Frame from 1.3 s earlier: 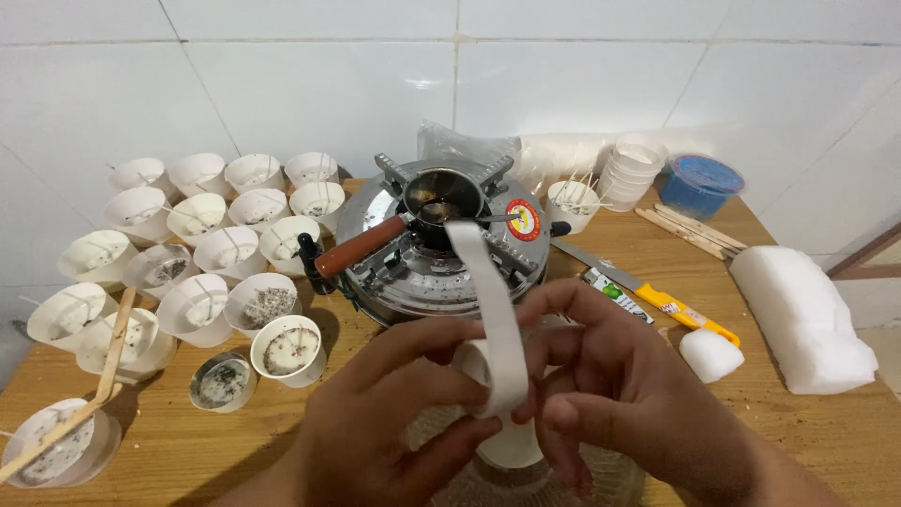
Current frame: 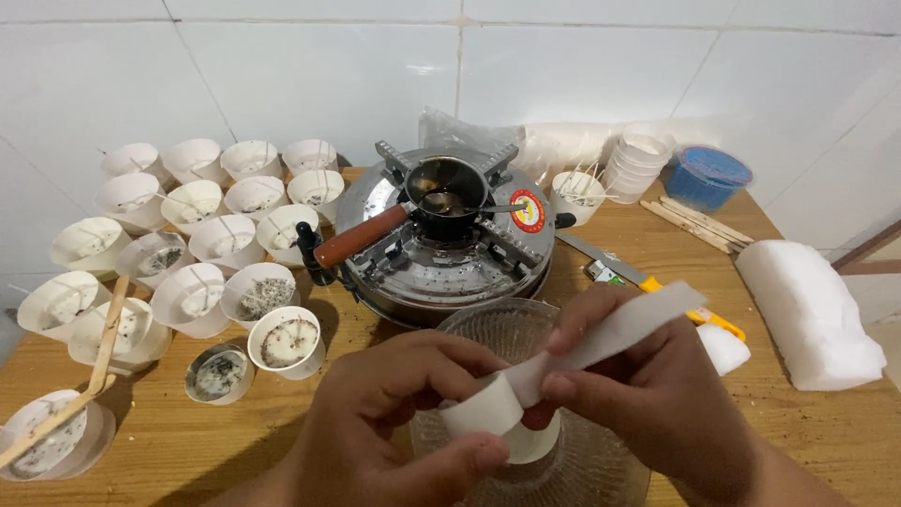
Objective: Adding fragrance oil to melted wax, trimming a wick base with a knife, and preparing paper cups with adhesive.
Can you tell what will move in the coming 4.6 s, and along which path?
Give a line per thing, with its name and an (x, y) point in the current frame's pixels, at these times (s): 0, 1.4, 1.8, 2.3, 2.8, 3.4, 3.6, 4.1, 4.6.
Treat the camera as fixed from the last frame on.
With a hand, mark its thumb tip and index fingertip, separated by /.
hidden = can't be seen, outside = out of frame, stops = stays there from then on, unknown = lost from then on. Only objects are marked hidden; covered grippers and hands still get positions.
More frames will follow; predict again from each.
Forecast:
roll of white double-sided tape: (481, 407) (490, 435) (490, 419) (497, 431) (501, 438) (509, 459) (511, 469) (495, 449) (483, 435)
left hand: (496, 450)/(489, 412) (496, 486)/(513, 388) (501, 476)/(502, 375) (514, 499)/(511, 385) (528, 504)/(520, 390) outside/(526, 413) (518, 505)/(531, 423) (518, 500)/(520, 407) (503, 479)/(506, 395)
right hand: (549, 382)/(560, 350) (563, 337)/(587, 288) (585, 367)/(546, 412) (540, 383)/(530, 388) (527, 386)/(529, 387) (550, 398)/(539, 402) (545, 397)/(554, 415) (565, 399)/(557, 399) (581, 358)/(579, 370)

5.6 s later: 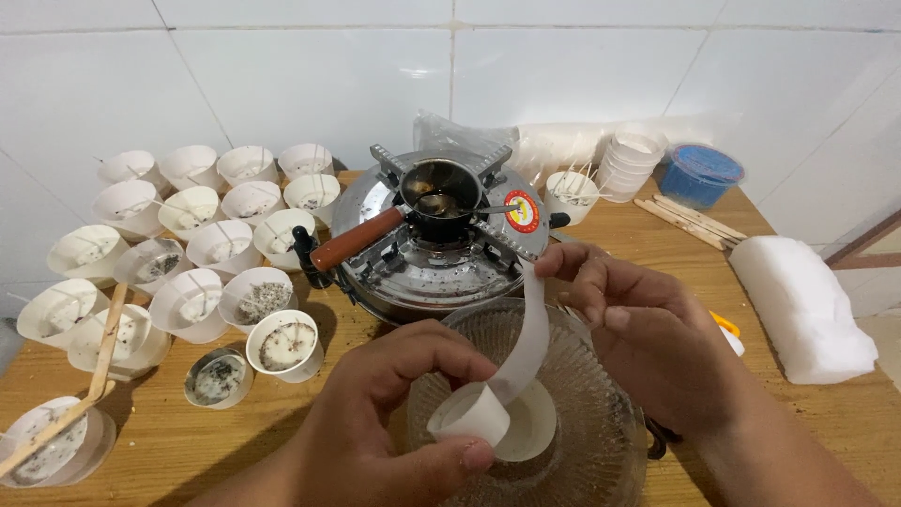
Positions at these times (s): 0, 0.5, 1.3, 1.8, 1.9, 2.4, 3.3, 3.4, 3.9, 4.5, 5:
roll of white double-sided tape: (469, 415) (468, 414) (491, 410) (652, 237) (660, 228) (663, 247) (647, 252) (645, 252) (634, 255) stops
empty white paper cup: (524, 424) (524, 424) (524, 424) (524, 424) (524, 424) (514, 420) (510, 388) (514, 380) (509, 368) (479, 347) (475, 348)
left hand: (483, 451)/(491, 378) (483, 444)/(490, 380) (517, 471)/(484, 334) (517, 455)/(504, 404) (519, 473)/(502, 421) (512, 494)/(479, 454) (506, 449)/(485, 430) (508, 452)/(488, 430) (502, 447)/(488, 426) (499, 417)/(460, 305) (498, 431)/(392, 252)
right hand: (606, 324)/(598, 325) (612, 315)/(600, 319) (572, 461)/(571, 469) (681, 251)/(686, 274) (680, 235)/(675, 256) (677, 238)/(676, 259) (637, 262)/(638, 271) (606, 309)/(602, 324) (543, 380)/(539, 381) (527, 466)/(489, 346) outside/(482, 351)

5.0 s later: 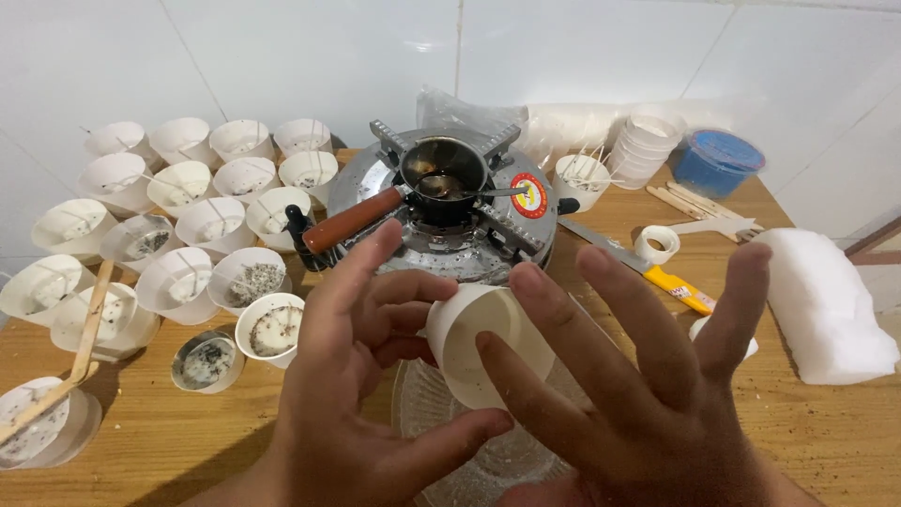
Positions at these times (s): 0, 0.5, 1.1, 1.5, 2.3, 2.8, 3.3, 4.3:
empty white paper cup: (486, 346) (487, 352) (495, 351) (493, 377) (459, 286) (426, 255) (485, 306) (502, 338)
candle wick with metal base: hidden hidden hidden hidden hidden (514, 403) (512, 339) hidden
left hand: (503, 431)/(392, 232) (508, 439)/(403, 241) (496, 427)/(414, 243) (478, 427)/(458, 285) (419, 336)/(401, 239) (411, 323)/(383, 215) (478, 386)/(442, 262) (512, 426)/(482, 290)
right hand: outside/(488, 344) outside/(490, 345) outside/(496, 339) (535, 374)/(511, 288) (512, 364)/(472, 342) (507, 414)/(512, 404) (519, 320)/(528, 330) (514, 313)/(534, 352)

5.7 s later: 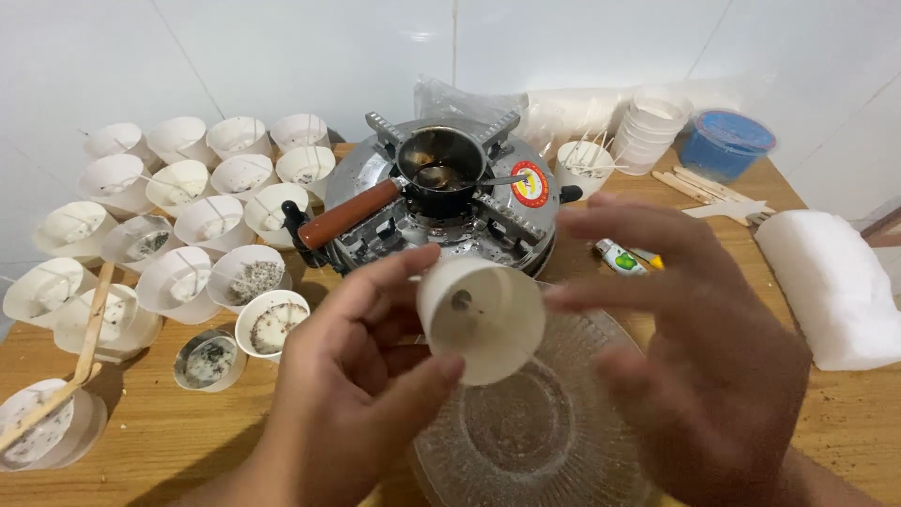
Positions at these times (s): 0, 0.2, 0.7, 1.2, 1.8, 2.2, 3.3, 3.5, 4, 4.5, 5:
empty white paper cup: (481, 320) (471, 341) (474, 370) (478, 380) (490, 398) (483, 383) (486, 406) (488, 411) (483, 384) (482, 402) (494, 369)
candle wick with metal base: (465, 303) (466, 323) (478, 390) hidden hidden hidden hidden hidden hidden hidden hidden
left hand: (460, 364)/(438, 259) (440, 369)/(447, 271) (448, 390)/(472, 309) (452, 426)/(472, 317) (450, 436)/(477, 325) (443, 409)/(462, 316) (433, 463)/(467, 364) (444, 465)/(463, 376) (445, 400)/(440, 341) (429, 444)/(455, 365) (469, 384)/(417, 337)
right hand: (598, 340)/(553, 295) (553, 330)/(539, 238) (511, 383)/(483, 254) (498, 388)/(473, 279) (525, 420)/(517, 307) (502, 400)/(523, 314) (509, 422)/(498, 323) (508, 424)/(504, 333) (494, 395)/(516, 317) (514, 406)/(480, 331) (504, 364)/(527, 304)

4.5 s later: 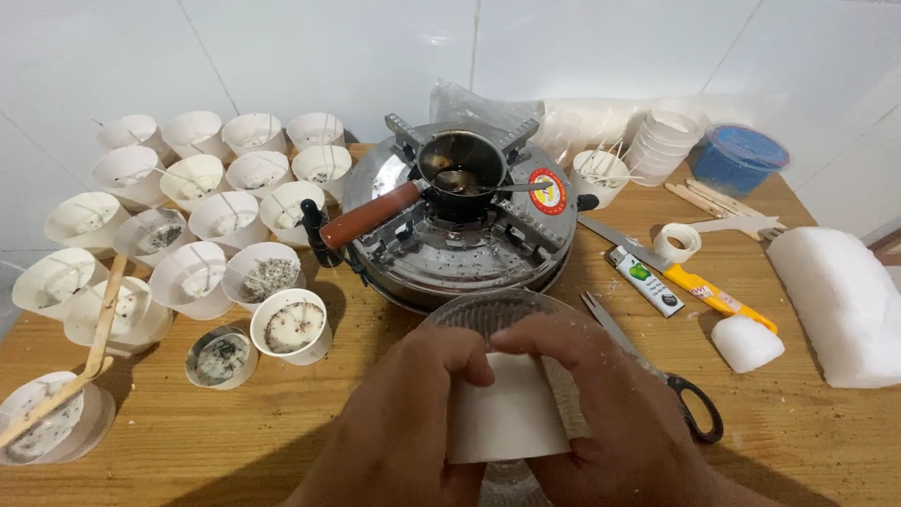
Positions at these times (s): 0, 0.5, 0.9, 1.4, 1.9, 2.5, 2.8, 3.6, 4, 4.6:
empty white paper cup: (507, 410) (525, 377) (511, 385) (504, 384) (496, 380) (501, 381) (506, 362) (498, 374) (502, 399) (509, 388)
candle wick with metal base: hidden hidden hidden hidden hidden hidden (493, 428) (487, 449) hidden hidden
left hand: (452, 451)/(481, 372) (502, 392)/(449, 342) (489, 395)/(463, 350) (481, 413)/(468, 366) (472, 407)/(460, 354) (480, 403)/(461, 373) (484, 392)/(463, 344) (477, 402)/(454, 356) (464, 417)/(466, 381) (487, 404)/(464, 350)
right hand: (537, 415)/(507, 338) (532, 373)/(557, 313) (522, 392)/(538, 302) (519, 415)/(516, 325) (516, 403)/(507, 315) (517, 408)/(505, 340) (515, 374)/(528, 310) (520, 398)/(517, 332) (506, 419)/(501, 326) (522, 411)/(535, 330)

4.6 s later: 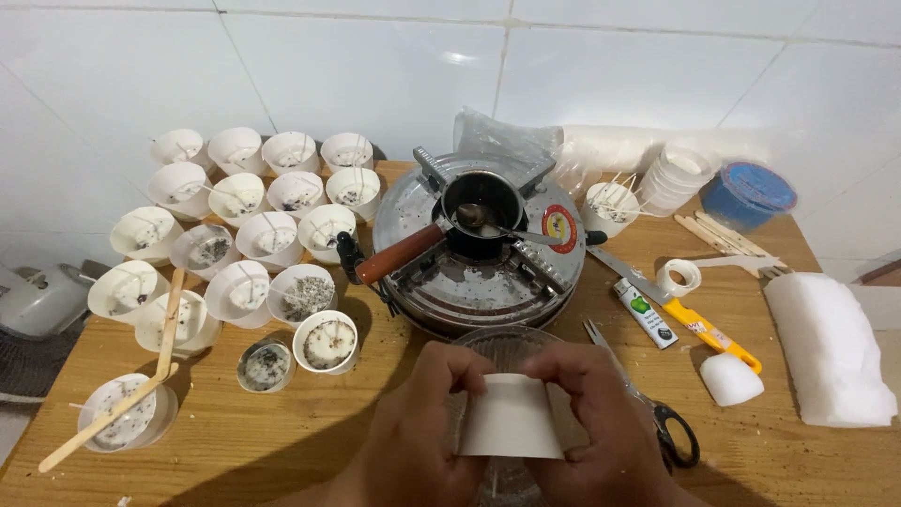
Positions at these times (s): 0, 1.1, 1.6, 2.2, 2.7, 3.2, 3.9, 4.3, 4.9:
left hand: (490, 430)/(474, 385) (478, 437)/(478, 413) (492, 430)/(478, 400) (484, 442)/(474, 417) (498, 433)/(475, 395) (490, 438)/(484, 394) (492, 432)/(478, 388) (496, 430)/(476, 394) (490, 437)/(467, 400)
right hand: (520, 434)/(536, 366) (527, 445)/(513, 389) (521, 440)/(524, 354) (522, 445)/(504, 378) (516, 439)/(536, 386) (519, 435)/(527, 367) (518, 433)/(523, 365) (515, 436)/(515, 363) (511, 441)/(514, 376)

